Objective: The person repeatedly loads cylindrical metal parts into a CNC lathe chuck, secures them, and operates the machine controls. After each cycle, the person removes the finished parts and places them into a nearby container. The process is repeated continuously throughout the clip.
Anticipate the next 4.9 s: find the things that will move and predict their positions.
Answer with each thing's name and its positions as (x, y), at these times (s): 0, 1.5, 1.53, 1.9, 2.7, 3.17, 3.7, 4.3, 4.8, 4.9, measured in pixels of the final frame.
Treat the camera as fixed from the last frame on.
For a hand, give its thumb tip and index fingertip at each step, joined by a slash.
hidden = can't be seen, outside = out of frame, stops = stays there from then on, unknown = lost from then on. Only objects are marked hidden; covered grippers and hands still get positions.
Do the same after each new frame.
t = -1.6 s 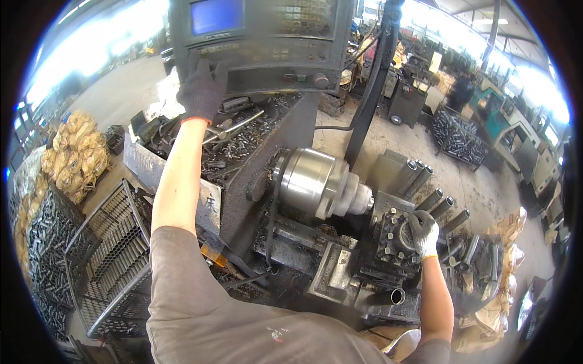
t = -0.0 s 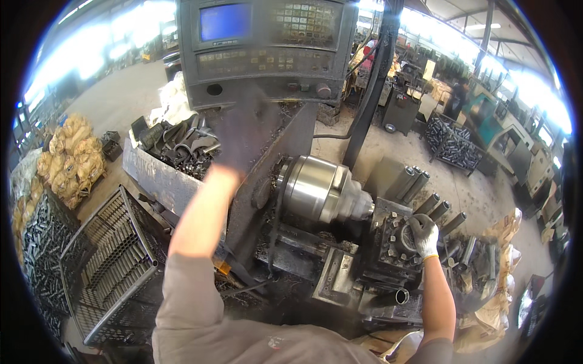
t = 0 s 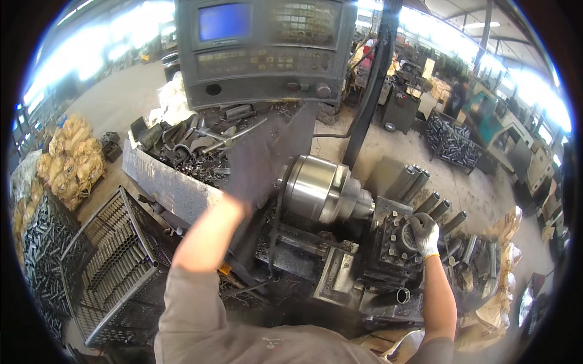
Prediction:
hollow steel tube: (372, 210) hidden hidden (379, 217) (420, 353) hidden hidden hidden hidden hidden
hollow steel tube: (455, 222) (455, 222) (455, 222) (455, 222) (455, 222) (455, 222) (455, 222) (455, 222) (454, 159) (440, 150)
left hand: (286, 142)/(280, 138) (361, 221)/(372, 199) (361, 221)/(372, 198) (363, 215)/(370, 194) (372, 200)/(374, 193) (399, 182)/(392, 175) (381, 194)/(383, 186) (376, 201)/(380, 192) (460, 178)/(451, 169) (448, 162)/(442, 157)
right hand: (411, 217)/(413, 216) (364, 218)/(354, 208) (366, 217)/(356, 210) (385, 220)/(379, 217) (416, 354)/(416, 355) (443, 232)/(444, 228) (473, 170)/(472, 172) (454, 215)/(459, 211) (457, 177)/(458, 164) (447, 180)/(431, 174)

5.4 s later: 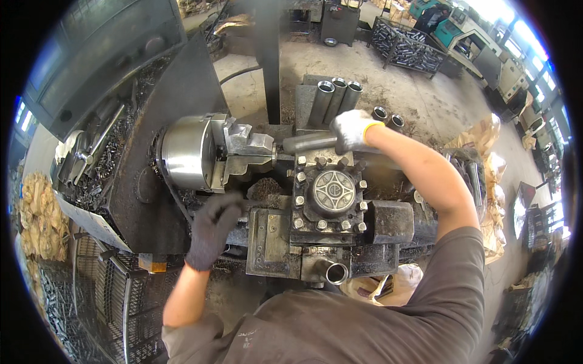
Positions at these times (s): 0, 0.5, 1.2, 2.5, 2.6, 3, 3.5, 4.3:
hollow steel tube: (312, 142) (306, 155) (390, 131) (425, 142) stops
hollow steel tube: (394, 129) (394, 129) (394, 129) (394, 129) (394, 129) (390, 144) (300, 151) (278, 152)
left hand: (235, 212)/(237, 200) (215, 272)/(219, 274) (215, 266)/(217, 263) (234, 276)/(230, 272) (234, 276)/(230, 272) (231, 279)/(230, 278) (226, 284)/(223, 283) (192, 280)/(196, 281)
right hand: (343, 150)/(348, 141) (333, 168)/(327, 158) (411, 158)/(407, 141) (384, 136)/(390, 128) (379, 147)/(386, 137) (391, 157)/(395, 138) (323, 160)/(321, 147) (290, 159)/(290, 158)

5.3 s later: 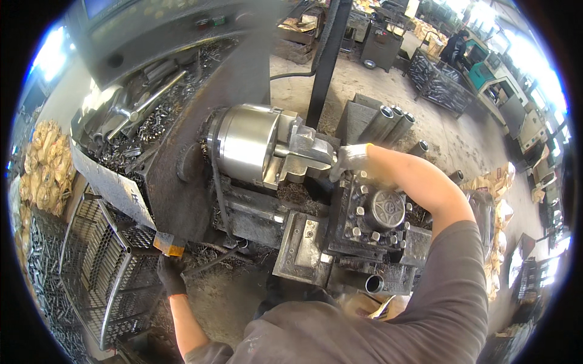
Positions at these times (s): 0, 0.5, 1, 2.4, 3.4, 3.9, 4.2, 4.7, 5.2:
left hand: (171, 254)/(171, 253) (155, 237)/(145, 223) (209, 78)/(188, 40) (233, 314)/(231, 310) (240, 301)/(236, 301) (239, 303)/(236, 305) (238, 303)/(236, 304) (238, 300)/(236, 302) (232, 277)/(230, 274)
right hand: (335, 180)/(335, 180) (370, 178)/(377, 171) (381, 171)/(381, 166) (373, 153)/(373, 154) stops

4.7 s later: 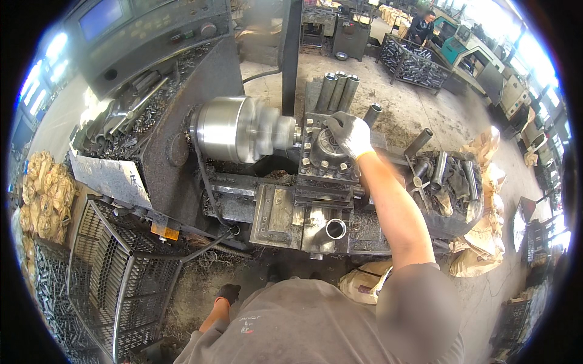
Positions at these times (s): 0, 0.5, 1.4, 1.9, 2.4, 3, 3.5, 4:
left hand: (239, 291)/(237, 293) (226, 260)/(224, 258) (221, 18)/(205, 14) (223, 15)/(203, 9) (144, 47)/(132, 45) (135, 23)/(121, 31) outside (126, 46)/(115, 55)
right hand: (328, 119)/(331, 121) (331, 120)/(333, 122) (334, 124)/(334, 120) (335, 128)/(336, 128) (343, 132)/(345, 131) (347, 133)/(348, 132) stops

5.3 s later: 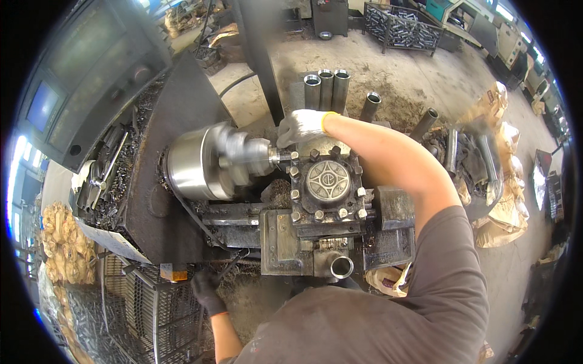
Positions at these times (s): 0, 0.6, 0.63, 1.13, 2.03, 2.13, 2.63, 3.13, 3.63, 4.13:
hollow steel tube: (275, 156) (276, 151) (276, 151) (309, 150) (424, 277) hidden hidden hidden hidden hidden
hollow steel tube: (370, 107) (370, 107) (370, 107) (370, 107) (361, 115) (360, 113) (402, 100) (303, 142) (292, 156) (276, 155)
left hand: (211, 274)/(202, 270) (275, 182)/(269, 150) (276, 178)/(272, 144) (261, 154)/(266, 132) (357, 105)/(368, 80) (358, 109)/(362, 88) (387, 79)/(377, 72) (229, 227)/(226, 215) (218, 289)/(220, 291) (200, 287)/(204, 288)
right hand: (280, 148)/(285, 142) (275, 158)/(278, 160) (277, 158)/(279, 161) (329, 155)/(311, 152) (432, 272)/(436, 275) (440, 265)/(445, 264) (410, 133)/(426, 94) (334, 147)/(336, 134) (319, 153)/(306, 157) (284, 172)/(298, 166)

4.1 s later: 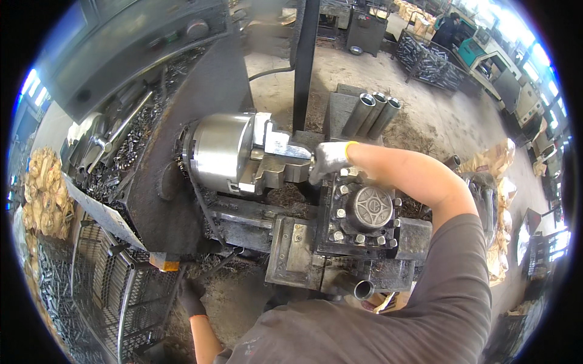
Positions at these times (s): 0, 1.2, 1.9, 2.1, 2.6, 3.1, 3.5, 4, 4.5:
left hand: (185, 277)/(189, 278) (131, 256)/(116, 245) (168, 69)/(160, 34) (177, 85)/(148, 46) (232, 294)/(228, 295) (240, 302)/(236, 299) stops
right hand: (314, 182)/(328, 179) (367, 169)/(377, 157) (370, 163)/(371, 164) (368, 160)/(368, 161) (363, 151)/(364, 150) stops

